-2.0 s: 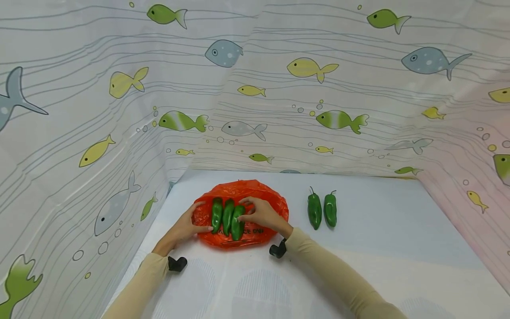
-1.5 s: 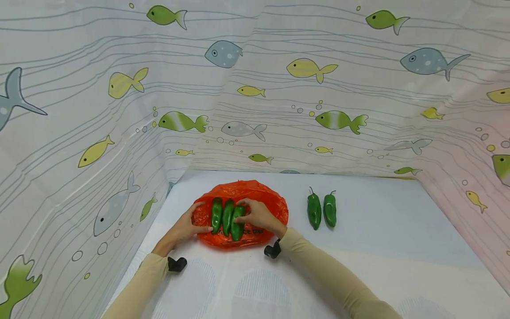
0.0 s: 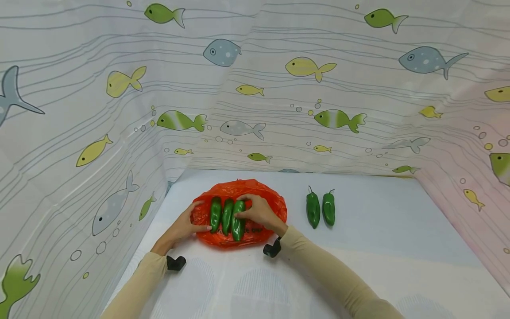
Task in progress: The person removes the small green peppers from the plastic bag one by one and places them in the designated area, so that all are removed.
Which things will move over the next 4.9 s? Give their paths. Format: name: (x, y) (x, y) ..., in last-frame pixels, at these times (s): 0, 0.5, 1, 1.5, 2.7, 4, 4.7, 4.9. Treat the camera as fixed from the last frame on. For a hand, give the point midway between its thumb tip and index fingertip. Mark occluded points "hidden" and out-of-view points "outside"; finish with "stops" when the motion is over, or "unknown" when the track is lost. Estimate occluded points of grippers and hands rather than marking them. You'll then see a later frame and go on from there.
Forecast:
small green pepper: (238, 221) (240, 220) (245, 218) (253, 217) (272, 211) (306, 210) (322, 210) (327, 211)
right hand: (230, 209) (232, 207) (237, 207) (245, 204) (266, 198) (302, 197) (317, 197) (322, 197)

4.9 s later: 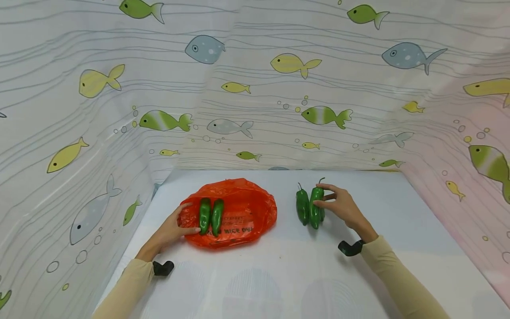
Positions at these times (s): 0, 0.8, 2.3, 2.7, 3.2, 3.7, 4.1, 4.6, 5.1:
small green pepper: (316, 208) (328, 210) (325, 206) stops
right hand: (311, 194) (324, 196) (324, 195) (326, 192) (308, 181) (282, 184) (266, 188) (252, 191) (240, 196)

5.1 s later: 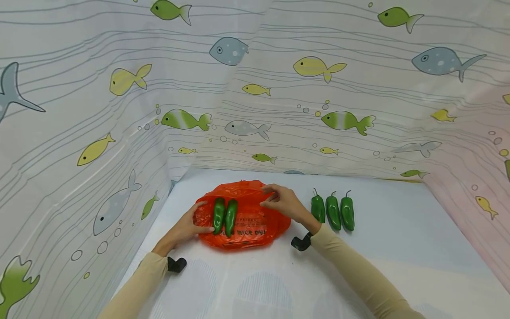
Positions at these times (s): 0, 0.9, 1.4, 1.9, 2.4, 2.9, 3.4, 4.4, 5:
right hand: (256, 199) (235, 206) (225, 210) (222, 209) (222, 211) (222, 211) (224, 209) (227, 208) (230, 209)

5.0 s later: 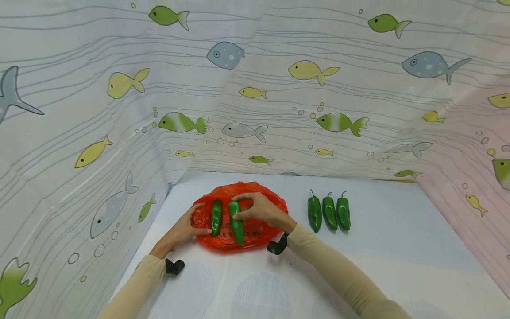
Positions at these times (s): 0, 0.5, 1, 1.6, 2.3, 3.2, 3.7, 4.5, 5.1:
small green pepper: (236, 222) (243, 219) (251, 215) (260, 212) (273, 209) (300, 208) (314, 209) (335, 208) (347, 210)
right hand: (227, 210) (235, 206) (243, 202) (252, 198) (266, 196) (295, 195) (310, 195) (332, 195) (346, 197)

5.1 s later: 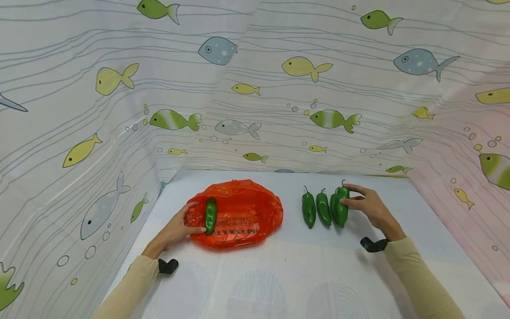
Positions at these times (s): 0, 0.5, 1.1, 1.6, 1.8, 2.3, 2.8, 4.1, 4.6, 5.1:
small green pepper: (341, 206) (349, 209) stops
right hand: (339, 193) (345, 195) (346, 198) (346, 198) (346, 197) (348, 192) (334, 186) (275, 185) (254, 192) (234, 199)

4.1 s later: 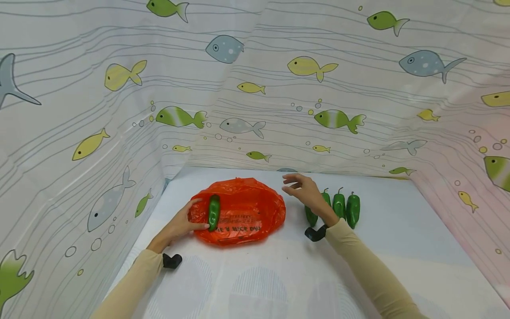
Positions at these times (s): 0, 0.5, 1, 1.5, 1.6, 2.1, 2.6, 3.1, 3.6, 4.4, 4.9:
right hand: (279, 184) (257, 190) (238, 196) (224, 201) (220, 202) (208, 201) stops

